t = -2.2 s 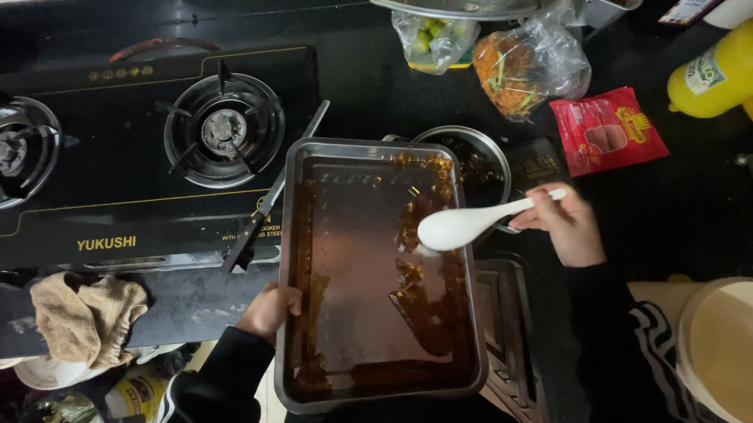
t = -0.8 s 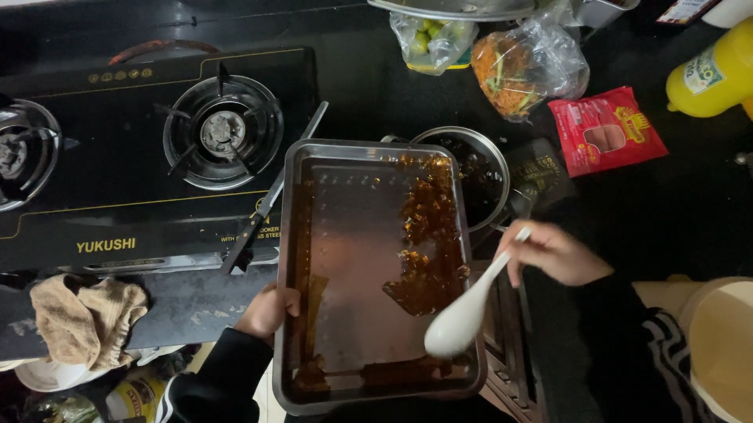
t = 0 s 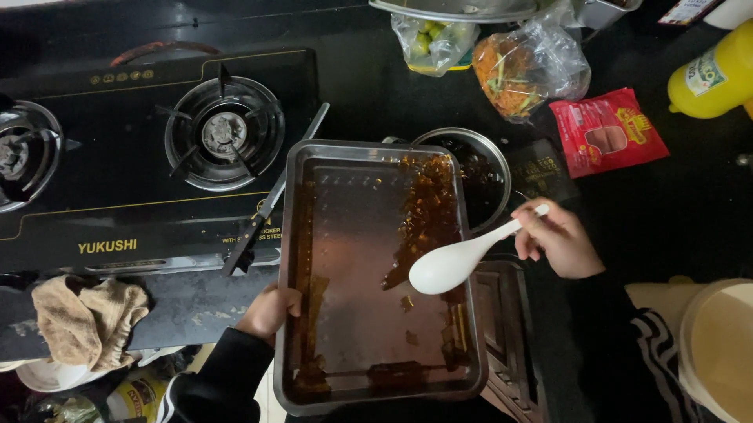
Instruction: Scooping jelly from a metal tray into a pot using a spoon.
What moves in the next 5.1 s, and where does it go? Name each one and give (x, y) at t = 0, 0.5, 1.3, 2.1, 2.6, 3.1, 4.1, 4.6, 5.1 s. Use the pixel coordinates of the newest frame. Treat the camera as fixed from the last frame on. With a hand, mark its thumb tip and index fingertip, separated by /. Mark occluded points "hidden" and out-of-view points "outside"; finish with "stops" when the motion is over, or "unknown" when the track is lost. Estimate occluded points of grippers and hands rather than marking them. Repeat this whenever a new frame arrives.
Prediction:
large white plastic spoon: (467, 255) (476, 194) (489, 204) (515, 229) (506, 221) (474, 216) (480, 186) (435, 185) (486, 192)
brown jelly pieces: (428, 229) (430, 240) (431, 240) (430, 223) (428, 220) (429, 199) (424, 201) (432, 212) (437, 212)
left hand: (302, 312)/(305, 306) (300, 311)/(300, 304) (300, 312)/(300, 305) (294, 307)/(287, 302) (294, 307)/(285, 301) (297, 308)/(298, 308) (301, 313)/(304, 311) stops
right hand: (523, 211)/(515, 213) (537, 193)/(532, 193) (566, 191)/(559, 192) (580, 199)/(572, 203) (575, 195)/(570, 198) (534, 201)/(529, 198) (525, 205)/(522, 198) (485, 209)/(481, 198) (522, 222)/(518, 210)

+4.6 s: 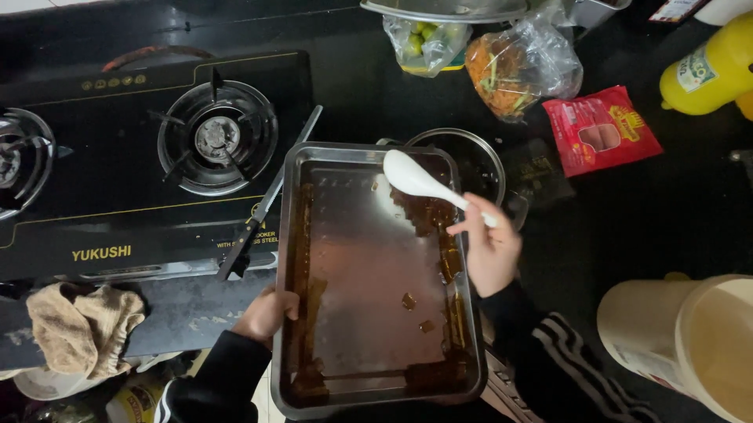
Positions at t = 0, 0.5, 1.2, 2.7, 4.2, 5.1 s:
large white plastic spoon: (429, 184) (481, 190) (462, 199) (358, 337) (476, 336) (467, 278)
brown jelly pieces: (427, 211) (432, 211) (445, 231) (348, 278) (404, 255) (419, 250)
left hand: (302, 314)/(302, 309) (302, 315)/(304, 310) (295, 312)/(299, 314) (283, 257)/(310, 250) (277, 252)/(296, 283) (283, 245)/(299, 272)
right hand: (480, 207)/(475, 197) (517, 220)/(513, 208) (505, 232)/(500, 222) (423, 306)/(409, 309) (517, 270)/(505, 279) (504, 232)/(490, 236)

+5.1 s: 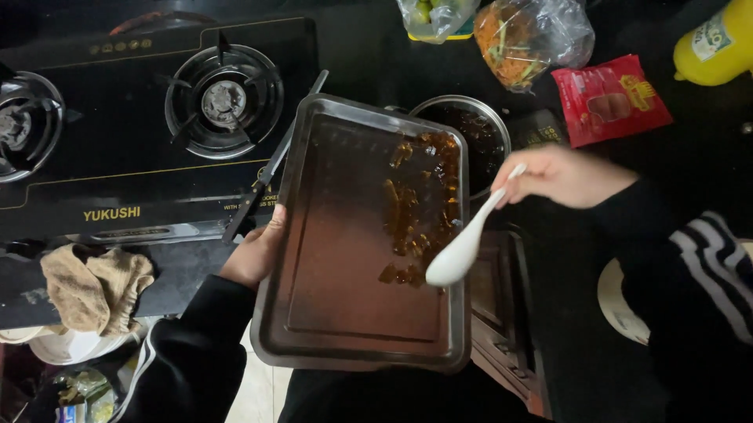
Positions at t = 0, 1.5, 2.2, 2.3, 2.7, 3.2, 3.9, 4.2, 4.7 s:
rectangular metal tray: (369, 233) (376, 243) (377, 233) (377, 231) (360, 230) (370, 214) (358, 191) (350, 186) (363, 186)
large white plastic spoon: (468, 239) (477, 158) (482, 153) (463, 170) (466, 171) (443, 128) (491, 155) (491, 180) (482, 151)
brown jelly pieces: (421, 211) (429, 181) (444, 181) (448, 202) (448, 198) (461, 184) (452, 149) (441, 124) (474, 112)
left hand: (288, 201)/(304, 233) (315, 184)/(311, 234) (337, 186)/(310, 203) (343, 196)/(308, 190) (295, 252)/(291, 169) (331, 143)/(309, 153) (315, 109)/(319, 148) (304, 105)/(315, 151) (342, 87)/(345, 127)
right hand: (506, 193)/(492, 198) (520, 182)/(516, 169) (525, 181)/(520, 170) (520, 187)/(513, 177) (525, 188)/(519, 177) (497, 162)/(492, 149) (540, 177)/(535, 171) (548, 186)/(539, 181) (529, 171)/(527, 163)

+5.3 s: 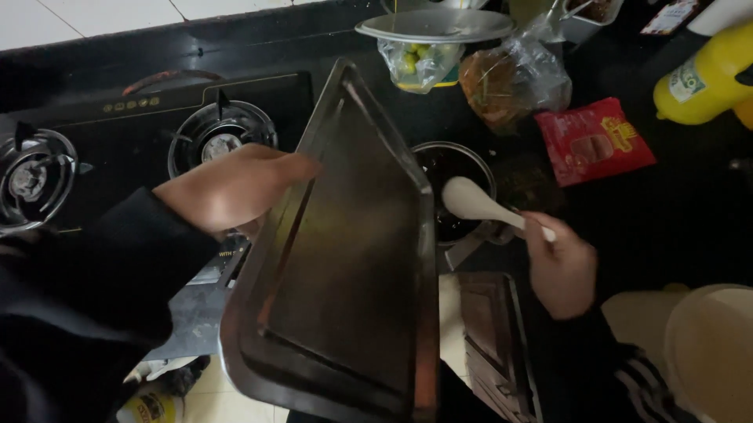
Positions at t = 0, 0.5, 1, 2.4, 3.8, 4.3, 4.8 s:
rectangular metal tray: (345, 247) (335, 246) (330, 245) (337, 248) hidden (333, 204) outside
large white plastic spoon: (487, 207) (471, 201) (465, 203) (462, 194) (459, 202) (457, 219) (455, 241)
left hand: (326, 161)/(320, 182) (328, 172)/(319, 183) (323, 167)/(314, 183) (311, 169)/(310, 208) unknown
right hand: (533, 224)/(529, 214) (519, 217)/(513, 208) (514, 217)/(506, 210) (519, 215)/(516, 207) (483, 220)/(491, 215) (421, 365)/(425, 356) outside

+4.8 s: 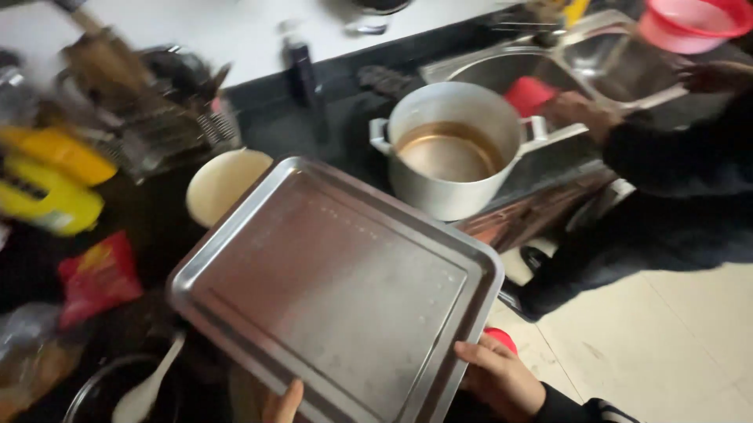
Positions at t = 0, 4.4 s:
left hand: (295, 396)/(283, 369) outside

